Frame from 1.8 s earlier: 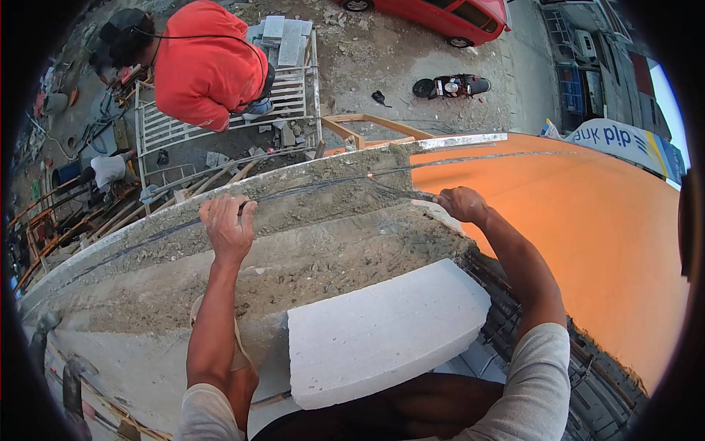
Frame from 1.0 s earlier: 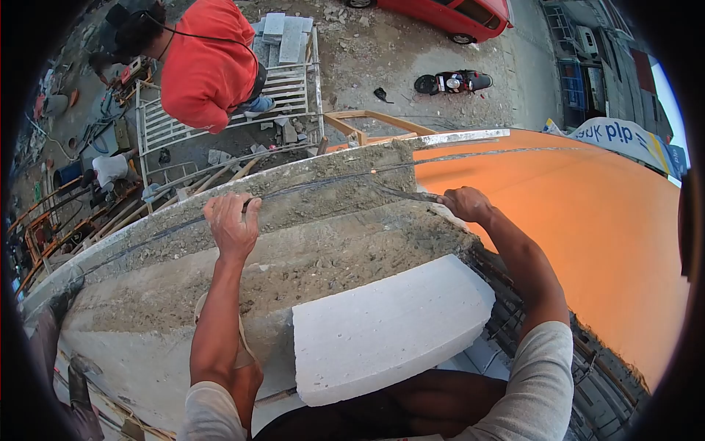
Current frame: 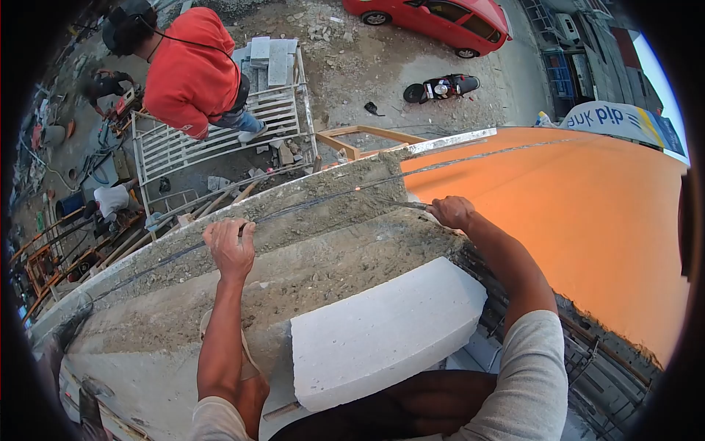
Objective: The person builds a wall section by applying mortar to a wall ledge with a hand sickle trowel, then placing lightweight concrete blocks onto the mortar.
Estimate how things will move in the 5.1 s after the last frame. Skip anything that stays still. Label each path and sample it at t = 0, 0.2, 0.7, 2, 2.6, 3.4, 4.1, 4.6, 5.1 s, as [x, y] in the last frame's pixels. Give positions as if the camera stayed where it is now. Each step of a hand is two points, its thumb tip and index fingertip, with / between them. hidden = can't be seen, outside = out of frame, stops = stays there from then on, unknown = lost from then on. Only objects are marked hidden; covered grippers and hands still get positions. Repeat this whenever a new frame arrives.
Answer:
hand sickle trowel: [410, 205] [408, 206] [411, 204] [402, 210] [382, 204] [394, 196] [409, 206] [400, 208] [401, 199]
right hand: [427, 206]/[438, 206] [427, 208]/[441, 211] [432, 207]/[446, 207] [425, 208]/[434, 200] [410, 215]/[420, 211] [424, 206]/[432, 201] [441, 208]/[447, 205] [429, 216]/[437, 208] [430, 210]/[441, 204]

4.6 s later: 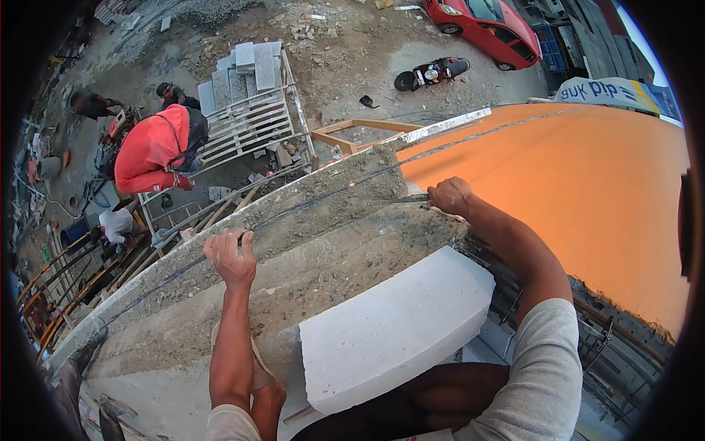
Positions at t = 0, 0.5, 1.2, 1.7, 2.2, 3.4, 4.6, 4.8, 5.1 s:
hand sickle trowel: [399, 200] [399, 190] [402, 203] [404, 203] [388, 205] [369, 177] [407, 203] [371, 180] [393, 203]
right hand: [430, 205]/[437, 196] [430, 199]/[440, 192] [425, 210]/[435, 207] [425, 207]/[436, 203] [422, 210]/[426, 209] [414, 198]/[422, 194] [430, 207]/[437, 201] [424, 209]/[431, 203] [426, 212]/[434, 206]

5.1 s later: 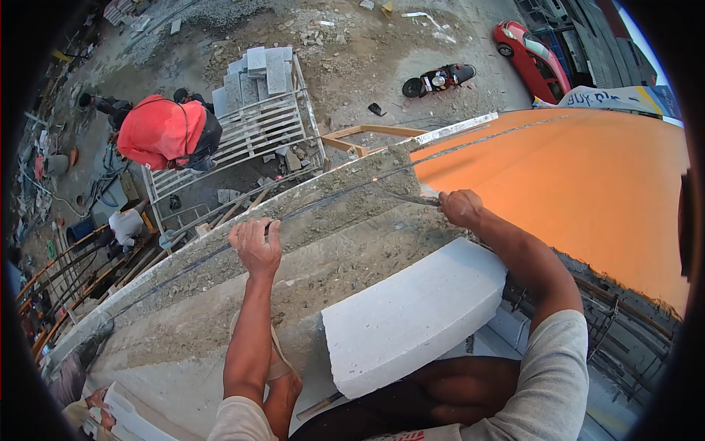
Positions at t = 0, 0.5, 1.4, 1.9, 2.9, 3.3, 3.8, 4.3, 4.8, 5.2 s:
hand sickle trowel: [410, 198] [413, 194] [416, 183] [412, 198] [380, 187] [387, 195] [381, 190] [376, 190] [379, 184] [390, 206]
right hand: [441, 207]/[448, 202] [443, 206]/[450, 200] [450, 202]/[455, 199] [435, 205]/[443, 203] [419, 206]/[427, 199] [426, 206]/[431, 202] [420, 205]/[427, 197] [420, 210]/[426, 205] [419, 197]/[428, 193] [422, 216]/[425, 210]

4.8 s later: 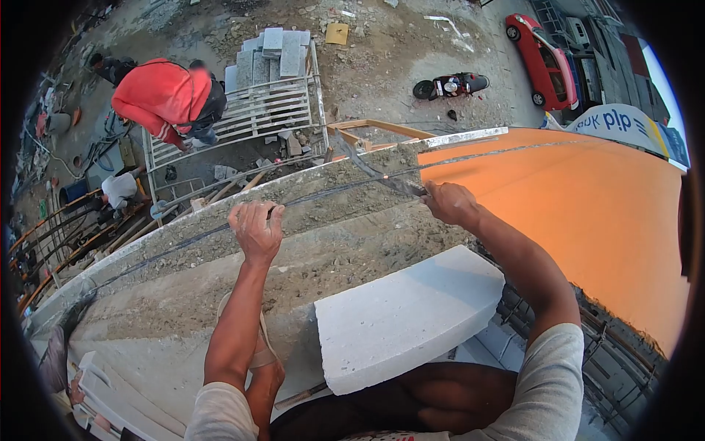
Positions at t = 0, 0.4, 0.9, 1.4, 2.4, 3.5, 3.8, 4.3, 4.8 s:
hand sickle trowel: [388, 181] [395, 204] [394, 187] [386, 183] [408, 177] [417, 198] [417, 203] [378, 201] [384, 185]
right hand: [426, 200]/[436, 197] [426, 218]/[430, 213] [430, 211]/[438, 208] [425, 211]/[433, 206] [443, 194]/[445, 185] [446, 192]/[453, 193] [442, 194]/[446, 195] [410, 217]/[406, 202] [404, 196]/[411, 192]

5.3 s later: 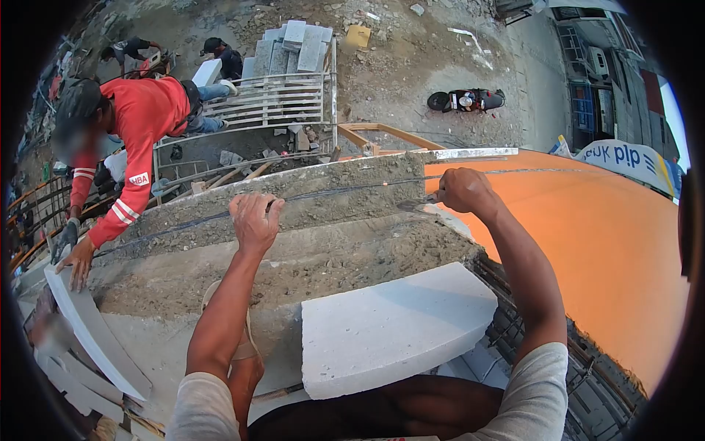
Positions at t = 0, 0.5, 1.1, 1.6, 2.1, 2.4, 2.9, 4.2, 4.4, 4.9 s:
hand sickle trowel: [421, 201] [422, 202] [419, 194] [421, 202] [415, 208] [423, 196] [420, 195] [417, 200] [422, 186] [415, 193]

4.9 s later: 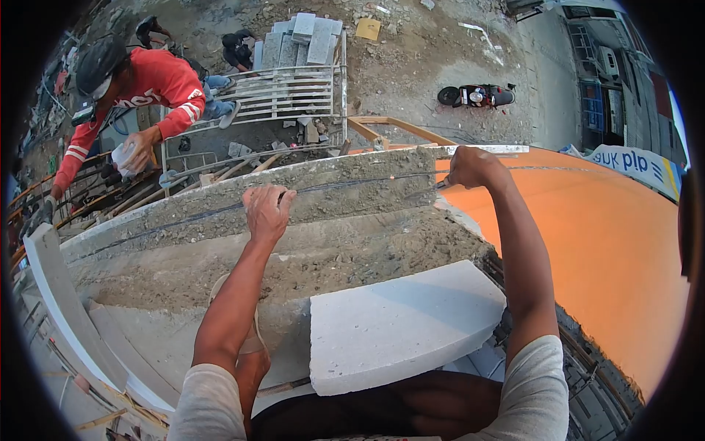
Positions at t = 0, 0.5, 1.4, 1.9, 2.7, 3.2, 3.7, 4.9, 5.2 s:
hand sickle trowel: [427, 190] [424, 197] [418, 190] [416, 196] [412, 200] [419, 206] [418, 207] [423, 198] [432, 187]
right hand: [445, 189]/[459, 186] [444, 191]/[451, 190] [437, 180]/[443, 178] [438, 185]/[438, 182] [428, 191]/[432, 188] [438, 190]/[442, 189] [439, 188]/[443, 183] [437, 185]/[442, 184] [450, 181]/[457, 179]

